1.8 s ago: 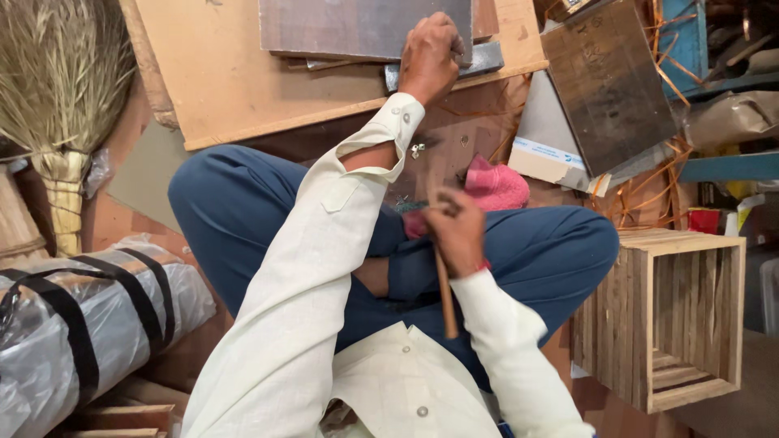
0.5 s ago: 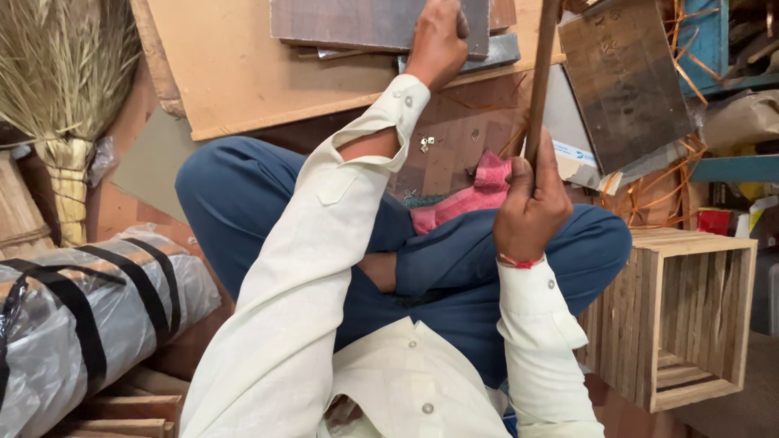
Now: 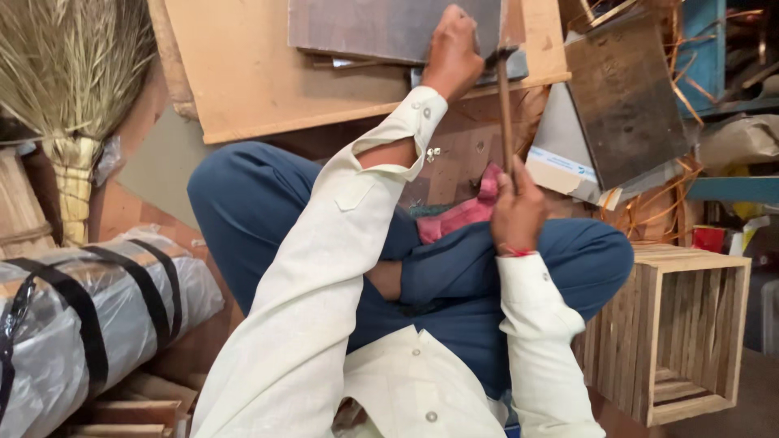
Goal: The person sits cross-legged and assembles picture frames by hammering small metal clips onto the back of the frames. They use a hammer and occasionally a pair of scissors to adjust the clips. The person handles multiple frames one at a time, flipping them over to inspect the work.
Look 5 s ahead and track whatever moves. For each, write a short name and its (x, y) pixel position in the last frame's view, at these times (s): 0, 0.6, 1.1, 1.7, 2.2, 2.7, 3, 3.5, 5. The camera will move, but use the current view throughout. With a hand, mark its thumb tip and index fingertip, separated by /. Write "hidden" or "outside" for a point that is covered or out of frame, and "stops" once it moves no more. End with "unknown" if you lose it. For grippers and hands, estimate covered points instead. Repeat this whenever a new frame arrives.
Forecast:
wooden-handled hammer: (505, 128) (507, 126) (505, 130) (497, 126) (495, 138) (489, 130) (489, 126) (489, 125) (539, 116)
glossy dark picture frame: (392, 21) (393, 13) (417, 29) hidden hidden (456, 62) (456, 62) (458, 45) (463, 48)
left hand: (469, 43)/(474, 38) (463, 46)/(470, 43) (331, 46)/(317, 32) (375, 73)/(368, 78) (414, 170)/(413, 169) (430, 165)/(437, 158) (437, 89)/(451, 90) (454, 60)/(459, 59) (443, 57)/(449, 51)
right hand: (506, 172)/(521, 152) (499, 172)/(510, 156) (497, 170)/(503, 154) (492, 174)/(488, 164) (489, 176)/(485, 164) (485, 175)/(486, 164) (485, 174)/(487, 163) (485, 174)/(488, 162) (510, 195)/(520, 176)

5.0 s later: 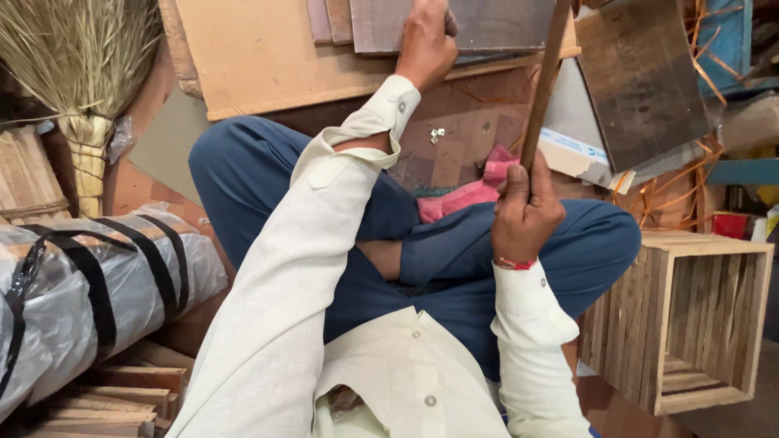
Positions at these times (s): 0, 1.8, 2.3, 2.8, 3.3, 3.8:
wooden-handled hammer: (543, 88) (478, 118) (476, 124) (469, 105) stops
glossy dark picture frame: (463, 17) hidden hidden (485, 27) stops
left hand: (447, 33)/(453, 26) (403, 79)/(401, 83) (420, 145)/(418, 148) (431, 136)/(439, 133) (385, 55)/(397, 43) (392, 31)/(395, 32)
right hand: (512, 171)/(523, 151) (476, 163)/(473, 163) (474, 164)/(470, 167) stops

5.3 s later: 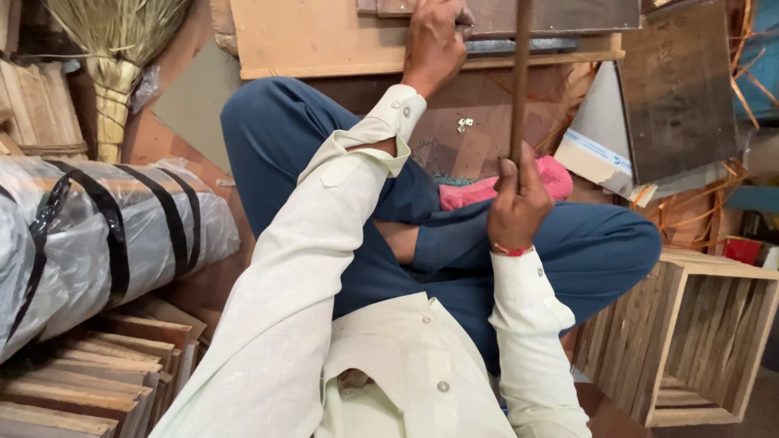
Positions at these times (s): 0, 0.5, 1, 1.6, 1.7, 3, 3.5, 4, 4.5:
wooden-handled hammer: (520, 83) (540, 72) (496, 99) (482, 102) (514, 83) (453, 204) stops
glossy dark picture frame: (545, 11) (552, 1) outside outside outside outside (496, 57) outside outside
left hand: (460, 25)/(464, 23) (447, 20)/(455, 12) (444, 21)/(458, 6) (447, 19)/(459, 5) (446, 19)/(459, 6) (471, 3)/(466, 6) outside outside outside
right hand: (507, 162)/(515, 140) (524, 153)/(531, 132) (507, 157)/(515, 140) (501, 161)/(506, 147) (505, 162)/(508, 151) (547, 60)/(542, 53) (598, 82)/(582, 70) (557, 60)/(553, 58) (557, 54)/(566, 39)

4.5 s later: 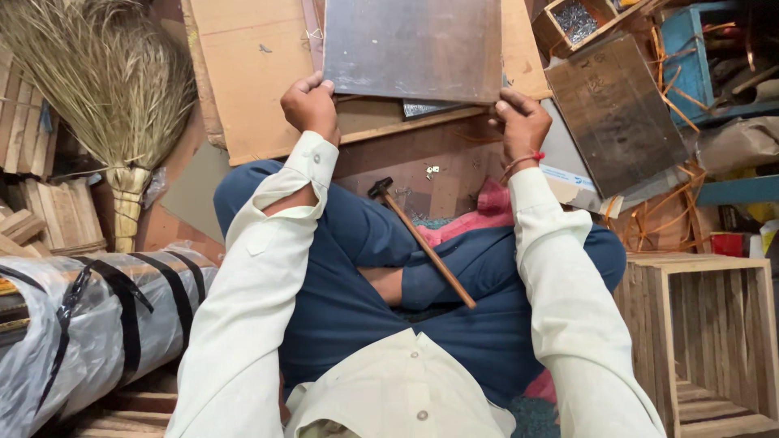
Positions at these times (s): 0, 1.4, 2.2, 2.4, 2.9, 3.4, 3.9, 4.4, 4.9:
wooden-handled hammer: (422, 241) (422, 241) (422, 241) (422, 241) (422, 241) (422, 241) (423, 240) (480, 201) (493, 137)
glossy dark picture frame: (414, 39) hidden (405, 63) (405, 63) (405, 63) (405, 63) (404, 37) stops
left hand: (328, 82)/(320, 73) (412, 162)/(416, 159) (432, 212)/(431, 212) (424, 204)/(430, 204) (425, 185)/(435, 181) (467, 73)/(471, 71) (467, 82)/(471, 82) stops
right hand: (498, 102)/(503, 90) (483, 106)/(493, 102) (476, 108)/(486, 82) (475, 108)/(486, 81) (471, 103)/(480, 79) (476, 110)/(482, 83) (411, 231)/(416, 224) (461, 232)/(470, 212) (488, 194)/(490, 182)

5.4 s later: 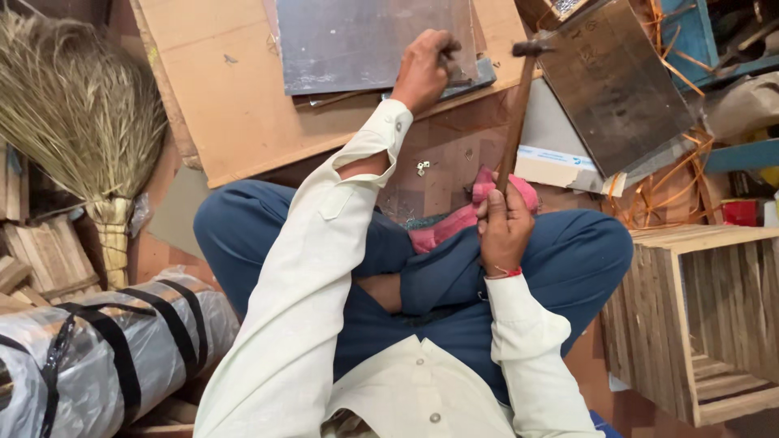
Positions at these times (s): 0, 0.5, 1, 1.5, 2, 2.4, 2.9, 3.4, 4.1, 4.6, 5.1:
wooden-handled hammer: (515, 128) (512, 145) (510, 142) (495, 142) (484, 127) (505, 106) (473, 128) (471, 137) (468, 139) (452, 143) (453, 143)
glossy dark picture frame: (375, 36) (376, 31) (372, 31) (375, 36) (376, 43) (378, 50) (376, 37) (378, 36) (378, 26) (412, 32) (413, 38)
left hand: (453, 61)/(456, 53) (466, 71)/(465, 70) (459, 63)/(461, 59) (413, 45)/(421, 34) (442, 79)/(447, 75) (448, 84)/(449, 83) (448, 85)/(450, 81) (446, 83)/(449, 81) (302, 64)/(300, 65) (347, 74)/(349, 66) (412, 67)/(419, 69)
right hand: (494, 191)/(489, 176) (487, 186)/(482, 177) (484, 187)/(476, 179) (476, 188)/(472, 179) (483, 185)/(498, 160) (496, 185)/(511, 155) (492, 184)/(499, 159) (487, 181)/(491, 165) (471, 174)/(465, 173) (458, 178)/(453, 174) (456, 183)/(448, 185)

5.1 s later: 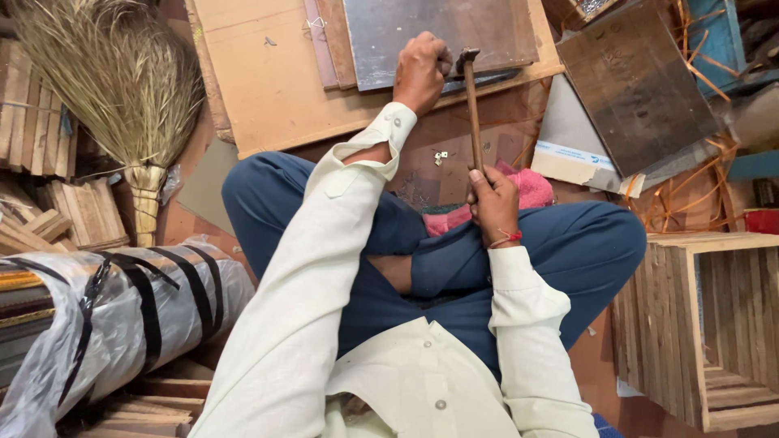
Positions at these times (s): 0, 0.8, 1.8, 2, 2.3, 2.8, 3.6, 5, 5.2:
wooden-handled hammer: (473, 124) (480, 123) (475, 123) (525, 99) (514, 102) (483, 129) (492, 125) (471, 128) (466, 128)
glossy dark picture frame: (441, 30) (444, 41) (443, 42) (446, 51) (448, 54) (442, 41) (447, 38) (484, 56) (484, 56)
left hand: (438, 58)/(444, 61) (443, 67)/(449, 67) (433, 59)/(438, 60) (437, 56)/(439, 56) (441, 56)/(441, 53) (428, 67)/(435, 60) (370, 85)/(380, 75) (429, 160)/(429, 157) (435, 155)/(444, 152)
right hand: (474, 172)/(466, 174) (483, 179)/(485, 170) (493, 175)/(497, 159) (504, 182)/(510, 163) (501, 179)/(506, 164) (492, 174)/(493, 168) (495, 174)/(489, 183) (477, 178)/(478, 177) (475, 177)/(475, 175)

